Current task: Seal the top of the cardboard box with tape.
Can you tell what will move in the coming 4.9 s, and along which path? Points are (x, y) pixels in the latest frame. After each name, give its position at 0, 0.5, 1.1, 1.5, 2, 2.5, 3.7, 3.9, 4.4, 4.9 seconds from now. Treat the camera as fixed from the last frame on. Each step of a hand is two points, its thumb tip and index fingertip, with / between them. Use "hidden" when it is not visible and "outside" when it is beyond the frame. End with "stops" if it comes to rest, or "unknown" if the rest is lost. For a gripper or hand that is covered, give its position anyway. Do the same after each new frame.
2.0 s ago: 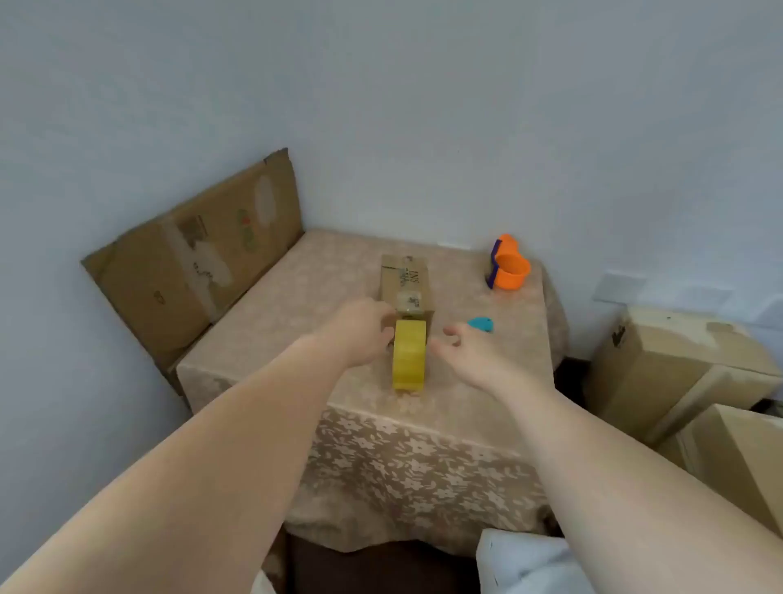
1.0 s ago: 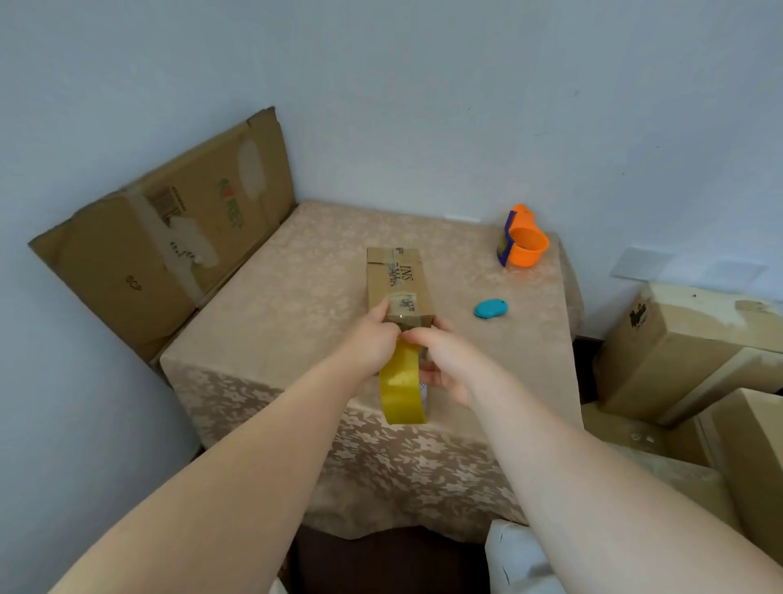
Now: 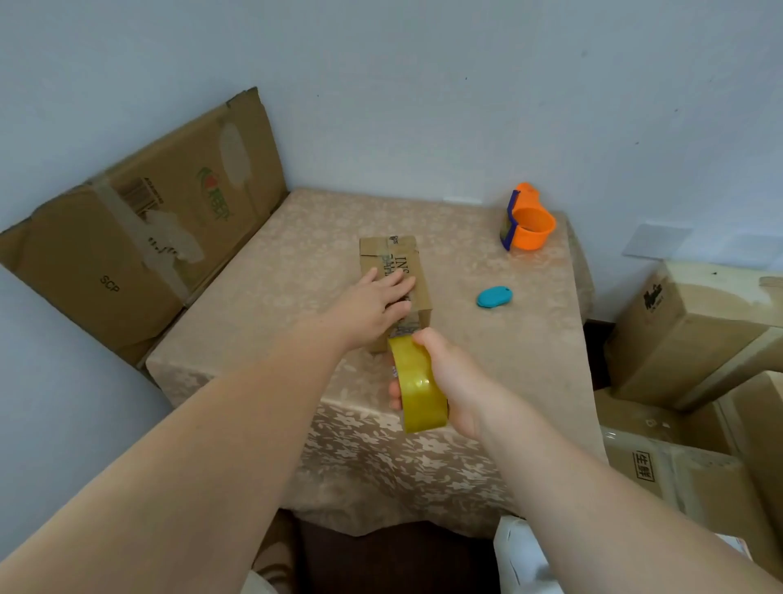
yellow tape roll: (417, 385) (418, 399) (407, 389) (419, 360) (412, 367) (412, 367) (377, 362) (373, 370) (372, 385) (374, 391)
small cardboard box: (395, 284) (398, 287) (397, 277) (393, 253) (396, 253) (399, 251) (383, 272) stops
small blue utility knife: (494, 296) (494, 296) (494, 296) (494, 296) (487, 294) (471, 300) (396, 279) (393, 282) (393, 278) (394, 275)
left hand: (409, 301)/(412, 274) (412, 303)/(414, 275) (408, 296)/(415, 269) (432, 269)/(415, 273) (458, 312)/(422, 256) (455, 326)/(412, 262) (385, 326)/(393, 316) (380, 339)/(385, 310) (383, 321)/(386, 294) (385, 322)/(383, 287)
right hand: (411, 336)/(391, 363) (410, 340)/(389, 364) (394, 332)/(382, 348) (431, 302)/(410, 337) (497, 310)/(482, 288) (471, 305)/(468, 310) (390, 283)/(399, 287) (389, 284)/(395, 286) stops

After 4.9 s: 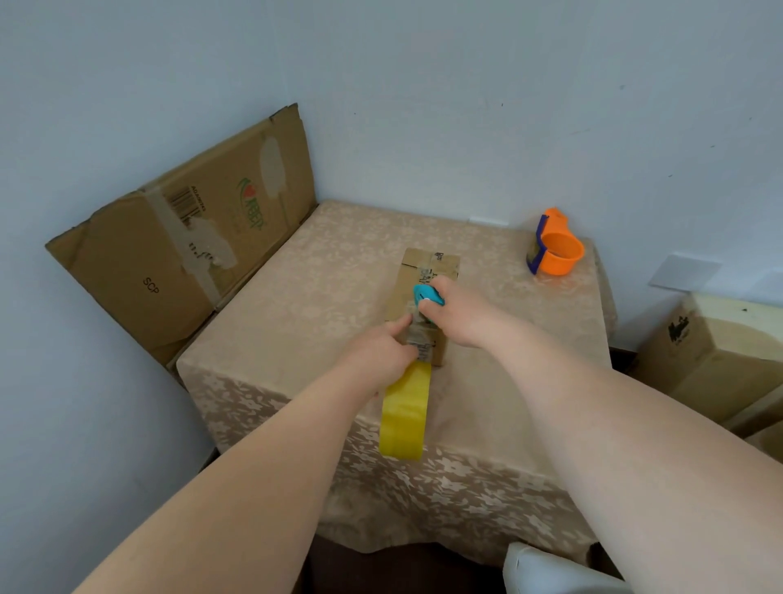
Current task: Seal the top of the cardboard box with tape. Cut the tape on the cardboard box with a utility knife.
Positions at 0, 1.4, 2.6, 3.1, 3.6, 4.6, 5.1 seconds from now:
yellow tape roll: (405, 410) (400, 417) (402, 415) (402, 415) (402, 416) (342, 363) (303, 348)
small blue utility knife: (427, 295) (409, 334) (413, 333) (418, 331) (452, 338) (469, 373) (469, 373)
left hand: (416, 341)/(414, 305) (442, 361)/(422, 321) (442, 359)/(420, 315) (445, 360)/(423, 310) (446, 362)/(417, 312) (353, 339)/(333, 310) (350, 344)/(344, 340)
right hand: (422, 300)/(425, 300) (400, 340)/(397, 331) (404, 342)/(399, 330) (408, 340)/(399, 326) (443, 345)/(441, 331) (443, 315)/(437, 285) (437, 314)/(429, 307)

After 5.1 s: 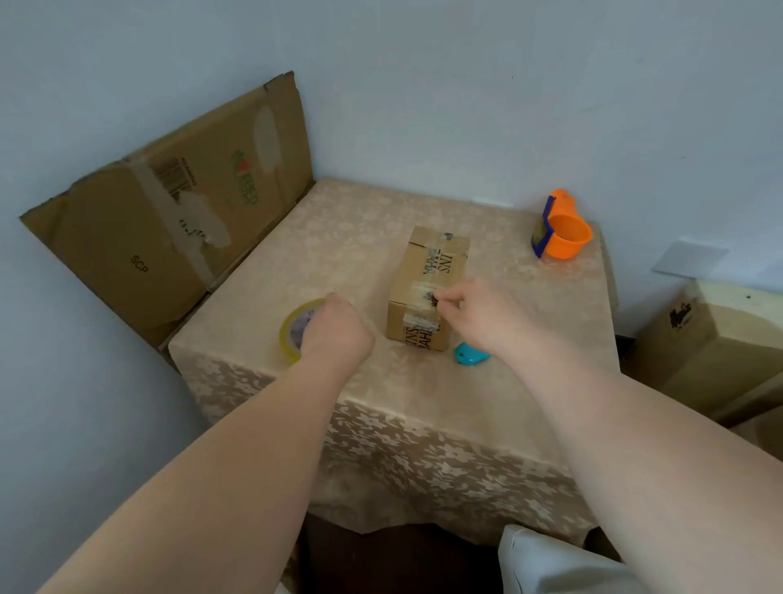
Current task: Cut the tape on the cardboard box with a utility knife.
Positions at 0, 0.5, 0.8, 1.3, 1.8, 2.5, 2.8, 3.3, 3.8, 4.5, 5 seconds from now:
yellow tape roll: (302, 331) (323, 336) stops
small cardboard box: (427, 287) (438, 296) (440, 326) (438, 327) (440, 327) (447, 325) (443, 324) (438, 320) (435, 320) stops
left hand: (351, 327)/(345, 324) (421, 289)/(420, 280) (448, 335)/(421, 300) (440, 348)/(420, 301) (460, 345)/(425, 310) (455, 360)/(447, 299) (435, 371)/(442, 299) (426, 364)/(442, 299) (427, 363)/(439, 296) (412, 366)/(438, 296) (426, 377)/(440, 297)
right hand: (442, 298)/(433, 290) (453, 292)/(438, 287) (446, 322)/(442, 310) (448, 328)/(443, 309) (457, 310)/(441, 318) (453, 321)/(440, 305) (442, 341)/(440, 305) (450, 383)/(459, 326) (412, 347)/(444, 281) (409, 357)/(448, 284) (425, 353)/(443, 283)

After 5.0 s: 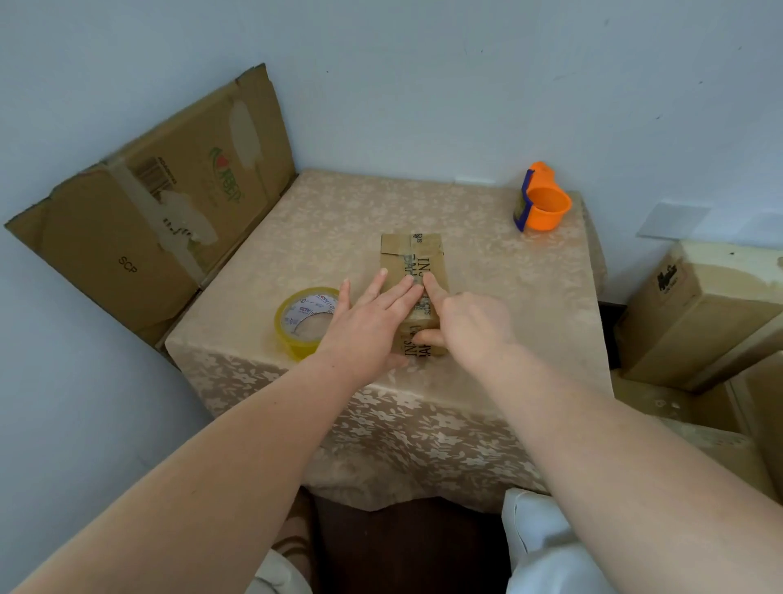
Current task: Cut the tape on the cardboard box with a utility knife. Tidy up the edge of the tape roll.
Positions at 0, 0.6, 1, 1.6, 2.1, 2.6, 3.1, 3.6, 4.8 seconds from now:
yellow tape roll: (310, 321) (310, 321) (310, 321) (310, 321) (356, 319) (397, 334) (398, 318) (385, 323) (391, 315)
small cardboard box: (412, 293) (415, 289) (423, 233) (421, 218) stops
left hand: (413, 352)/(420, 274) (403, 337)/(421, 271) (399, 254)/(397, 198) (362, 261)/(355, 255) (368, 323)/(373, 314) (373, 301)/(395, 316) (362, 287)/(386, 289) (399, 321)/(360, 281) (405, 310)/(364, 268)
right hand: (411, 328)/(424, 260) (424, 332)/(423, 264) (443, 273)/(438, 222) (434, 263)/(447, 212) (374, 295)/(388, 280) (417, 293)/(404, 310) (419, 289)/(396, 294) (419, 293)/(394, 304) (417, 291)/(399, 293)

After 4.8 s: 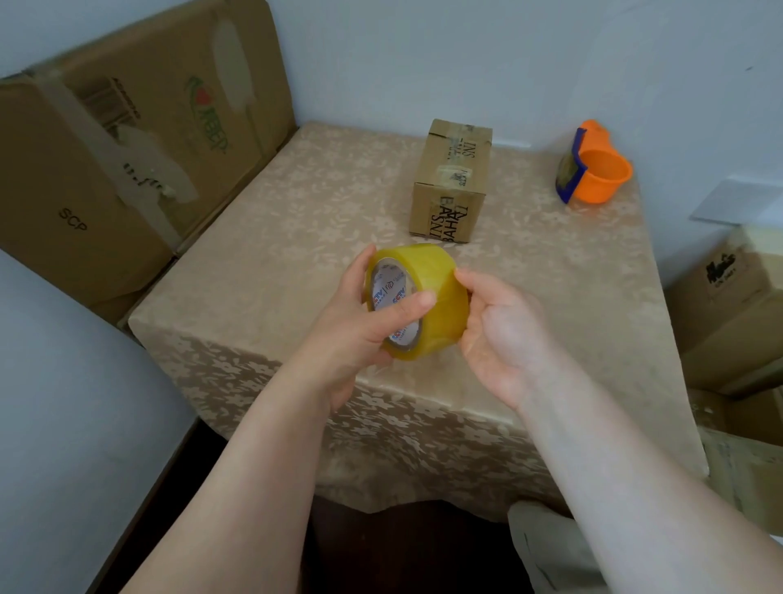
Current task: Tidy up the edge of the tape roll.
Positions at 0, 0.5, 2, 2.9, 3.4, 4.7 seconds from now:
yellow tape roll: (417, 300) (420, 300) (428, 279) (423, 279) (418, 293) (419, 294)
left hand: (440, 295)/(382, 238) (443, 300)/(381, 232) (446, 301)/(384, 211) (448, 289)/(373, 211) (431, 303)/(395, 228) (438, 305)/(430, 231)
right hand: (451, 271)/(424, 272) (455, 273)/(426, 272) (460, 259)/(429, 250) (456, 291)/(423, 257) (430, 290)/(434, 238) (446, 282)/(437, 265)

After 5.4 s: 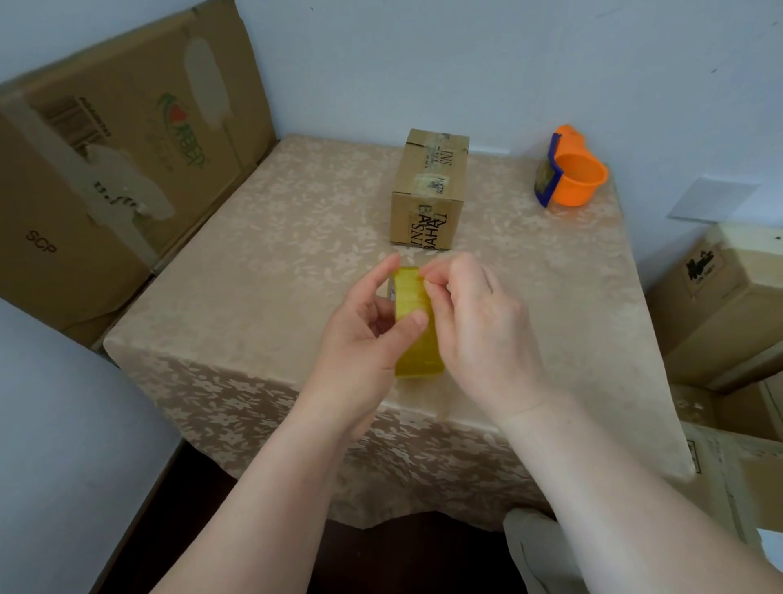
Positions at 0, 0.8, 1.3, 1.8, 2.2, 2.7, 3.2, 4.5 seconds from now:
yellow tape roll: (415, 322) (409, 329) (405, 334) (406, 325) (407, 325) (409, 328) (396, 323) (399, 327)
left hand: (425, 313)/(407, 252) (403, 285)/(408, 283) (396, 282)/(388, 292) (385, 277)/(392, 274) (384, 275)/(390, 260) (387, 279)/(400, 270) (392, 284)/(399, 258) (376, 252)/(381, 265)
right hand: (436, 279)/(434, 283) (411, 286)/(414, 290) (420, 276)/(420, 291) (416, 280)/(407, 271) (426, 274)/(413, 274) (417, 287)/(410, 270) (420, 278)/(414, 281) (422, 273)/(423, 280)

